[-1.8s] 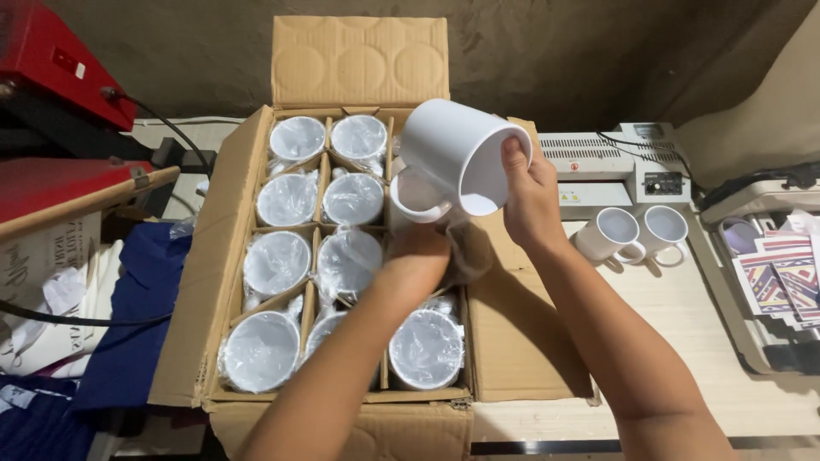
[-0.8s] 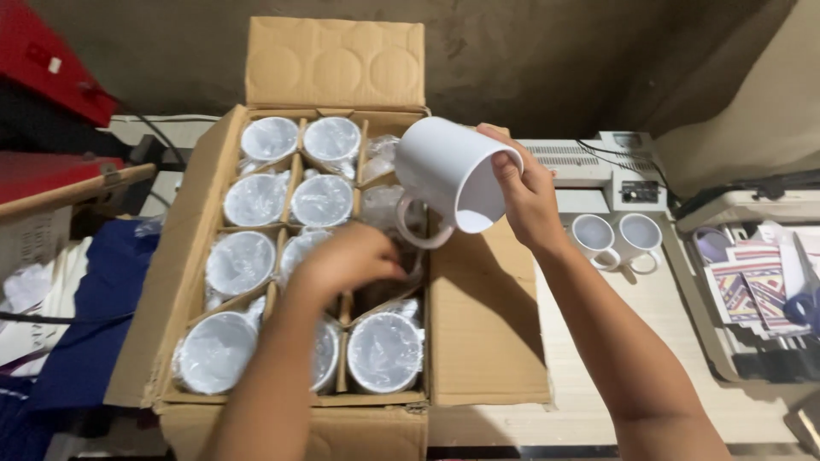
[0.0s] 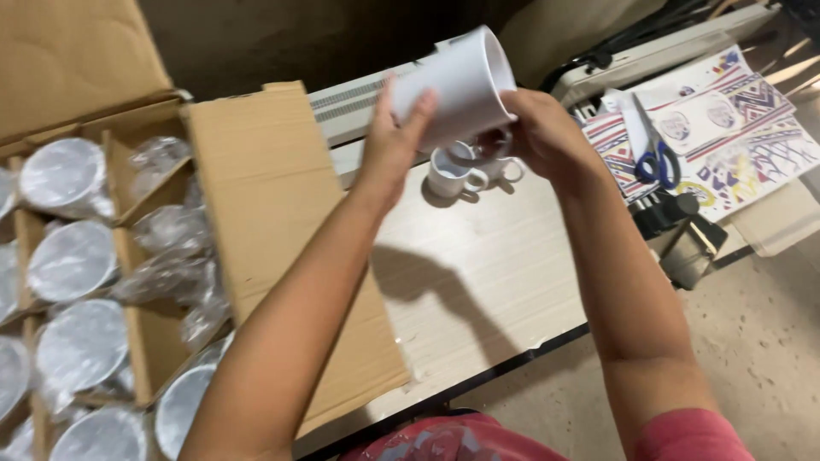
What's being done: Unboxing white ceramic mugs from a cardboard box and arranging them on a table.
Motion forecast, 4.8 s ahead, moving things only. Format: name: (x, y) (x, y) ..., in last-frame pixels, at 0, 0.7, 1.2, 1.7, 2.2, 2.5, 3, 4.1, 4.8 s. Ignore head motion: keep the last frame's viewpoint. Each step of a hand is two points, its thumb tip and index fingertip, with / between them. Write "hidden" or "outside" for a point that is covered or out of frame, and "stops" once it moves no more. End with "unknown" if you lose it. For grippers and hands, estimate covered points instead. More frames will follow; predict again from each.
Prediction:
white ceramic mug: (454, 90) (530, 198) (527, 191) (521, 186) (498, 203) stops
white ceramic mug: (190, 410) (190, 410) (190, 410) (190, 410) (190, 410) (190, 410) (181, 438) outside outside
clear plastic bag: (190, 407) (190, 407) (190, 407) (190, 407) (190, 407) (190, 407) (180, 435) outside outside
left hand: (430, 101)/(391, 75) (517, 194)/(516, 206) (515, 183)/(514, 194) (521, 181)/(511, 192) (413, 182)/(410, 173) (175, 284)/(169, 276) (131, 274)/(122, 268) outside/(67, 225) outside/(5, 218)
right hand: (500, 93)/(480, 112) (554, 183)/(550, 197) (548, 176)/(544, 190) (538, 174)/(542, 185) (396, 144)/(384, 118) (212, 343)/(185, 340) (204, 380)/(216, 364) (34, 204)/(64, 187) outside

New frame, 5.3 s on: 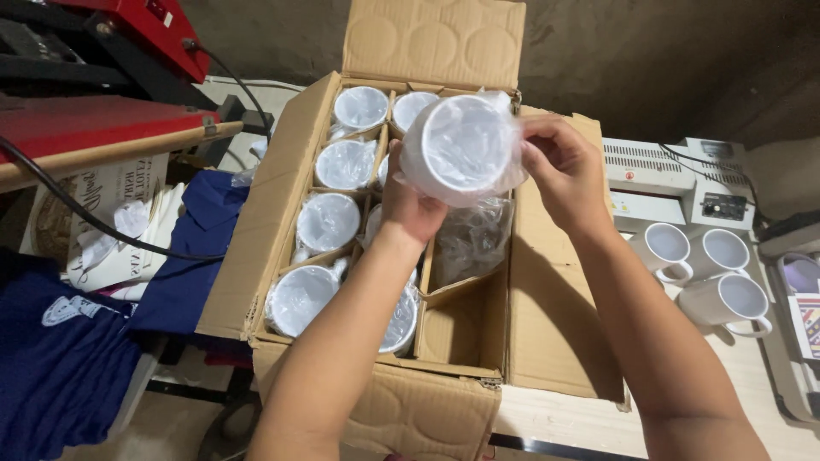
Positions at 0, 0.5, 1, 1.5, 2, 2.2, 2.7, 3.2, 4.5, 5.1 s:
white ceramic mug: (459, 149) (467, 157) (464, 157) (474, 172) (492, 178) (509, 197) (578, 181) (551, 179) (690, 265) (656, 286)
clear plastic bag: (466, 149) (478, 156) (488, 167) (503, 173) (502, 177) (477, 183) (500, 187) (470, 293) (413, 295) (413, 295)
left hand: (394, 141)/(436, 128) (405, 142)/(450, 130) (396, 147)/(444, 136) (401, 145)/(435, 140) (401, 132)/(428, 130) (384, 118)/(404, 128) (452, 180)/(466, 170) (465, 340)/(456, 335) (713, 247)/(704, 237) (667, 263)/(652, 254)
right hand: (515, 154)/(513, 134) (557, 166)/(546, 153) (492, 214)/(497, 211) (524, 178)/(528, 134) (523, 168)/(530, 129) (520, 188)/(520, 144) (557, 172)/(541, 159) (562, 179)/(549, 174) (728, 265)/(715, 266) (700, 284)/(695, 287)

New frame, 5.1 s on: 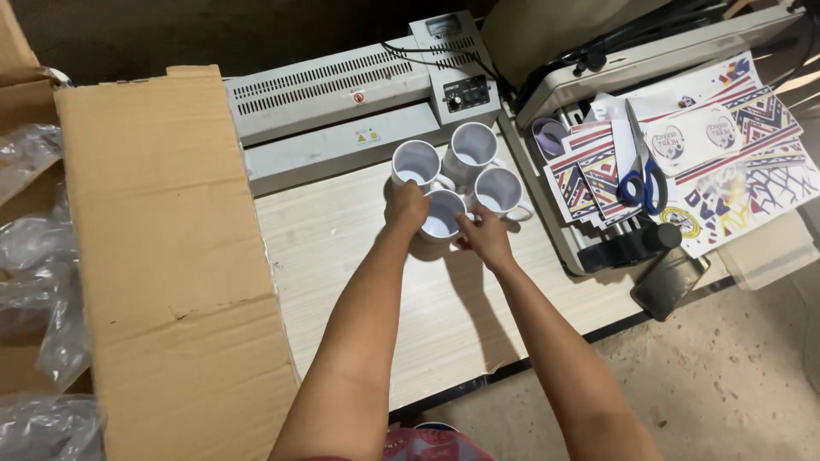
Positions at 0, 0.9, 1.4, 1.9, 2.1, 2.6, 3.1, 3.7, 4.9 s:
white ceramic mug: (442, 216) (407, 231) stops
left hand: (431, 198)/(418, 191) (419, 181)/(421, 178) outside outside outside outside outside outside outside
right hand: (456, 214)/(460, 213) (442, 196)/(451, 181) outside outside outside outside outside outside outside

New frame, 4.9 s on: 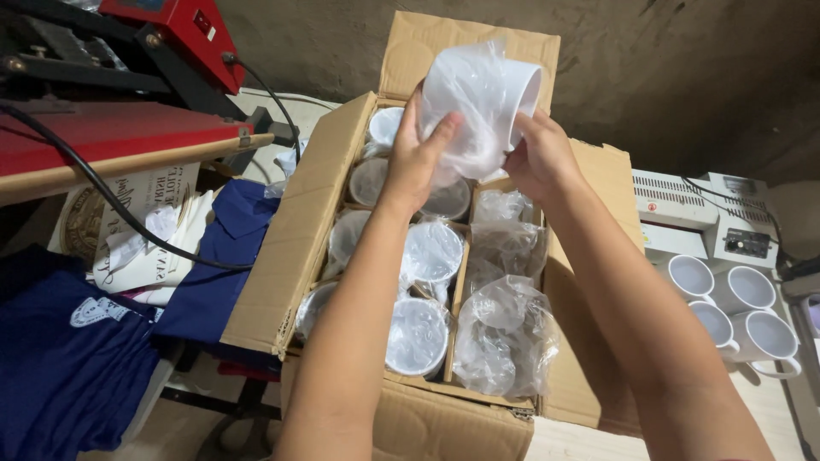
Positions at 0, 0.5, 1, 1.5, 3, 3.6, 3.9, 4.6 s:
white ceramic mug: (482, 100) (475, 89) (465, 76) (465, 107) (455, 138) stops
clear plastic bag: (469, 113) (451, 102) (422, 121) (381, 87) (425, 121) (500, 174) (566, 169) (566, 157)
left hand: (453, 117)/(434, 80) (412, 116)/(408, 78) (378, 130)/(385, 118) (386, 102)/(357, 109) (399, 132)/(395, 104) (515, 182)/(524, 155) (588, 152)/(587, 136) (571, 152)/(574, 145)
right hand: (509, 112)/(497, 93) (544, 87)/(484, 86) (491, 70)/(505, 55) (447, 93)/(496, 66) (461, 127)/(473, 117) (547, 148)/(545, 135) (565, 216)/(618, 156) (588, 180)/(596, 151)

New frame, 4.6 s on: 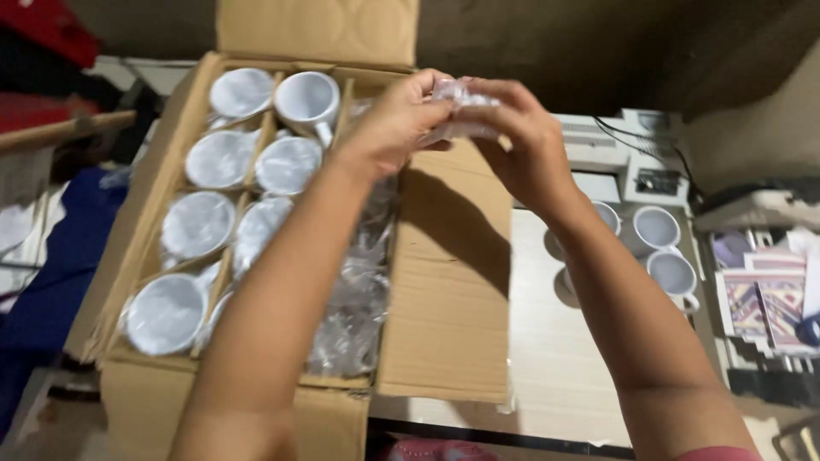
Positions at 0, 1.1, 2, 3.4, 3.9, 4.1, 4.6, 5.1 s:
white ceramic mug: (307, 101) (196, 24) (318, 35) (563, 211) (551, 214) (547, 215) (554, 216) (559, 217)
white ceramic mug: (602, 220) (602, 220) (602, 220) (602, 220) (602, 220) (614, 206) (608, 211) (615, 217)
white ceramic mug: (652, 230) (652, 230) (652, 230) (652, 230) (652, 230) (652, 230) (652, 230) (666, 212)
clear plastic bag: (459, 109) (338, 89) hidden (314, 113) stops
left hand: (456, 103)/(461, 94) (214, 61)/(213, 32) (334, 105)/(333, 93) (548, 203)/(552, 190) (537, 207)/(541, 196) (536, 209)/(535, 193) (543, 211)/(544, 195) (559, 206)/(545, 191)
right hand: (466, 134)/(461, 100) (347, 93)/(338, 75) (348, 57)/(353, 56) (588, 204)/(591, 203) (586, 202)/(585, 205) (598, 208)/(609, 191) (590, 224)/(612, 188) (635, 225)/(659, 196)

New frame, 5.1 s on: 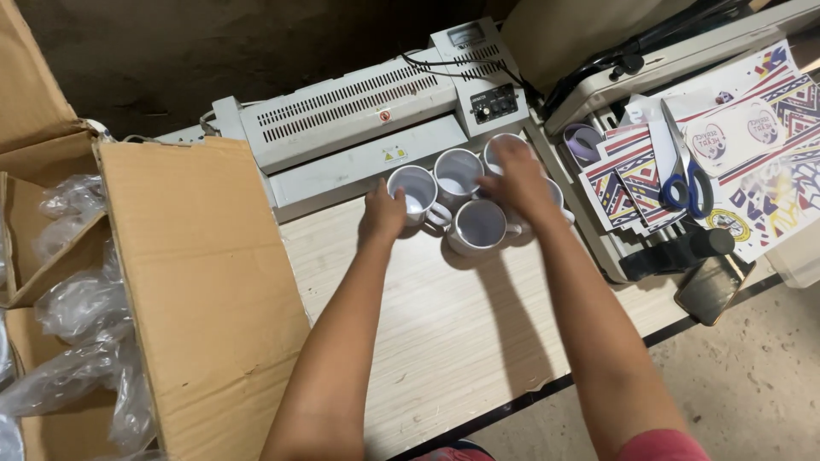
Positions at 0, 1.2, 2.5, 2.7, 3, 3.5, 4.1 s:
white ceramic mug: (478, 227) (474, 230) (518, 200) stops
white ceramic mug: (411, 193) (412, 191) (435, 178) stops
left hand: (399, 189)/(379, 176) (403, 204)/(379, 181) outside outside outside outside outside
right hand: (477, 184)/(492, 141) (464, 255)/(481, 193) outside outside outside outside outside

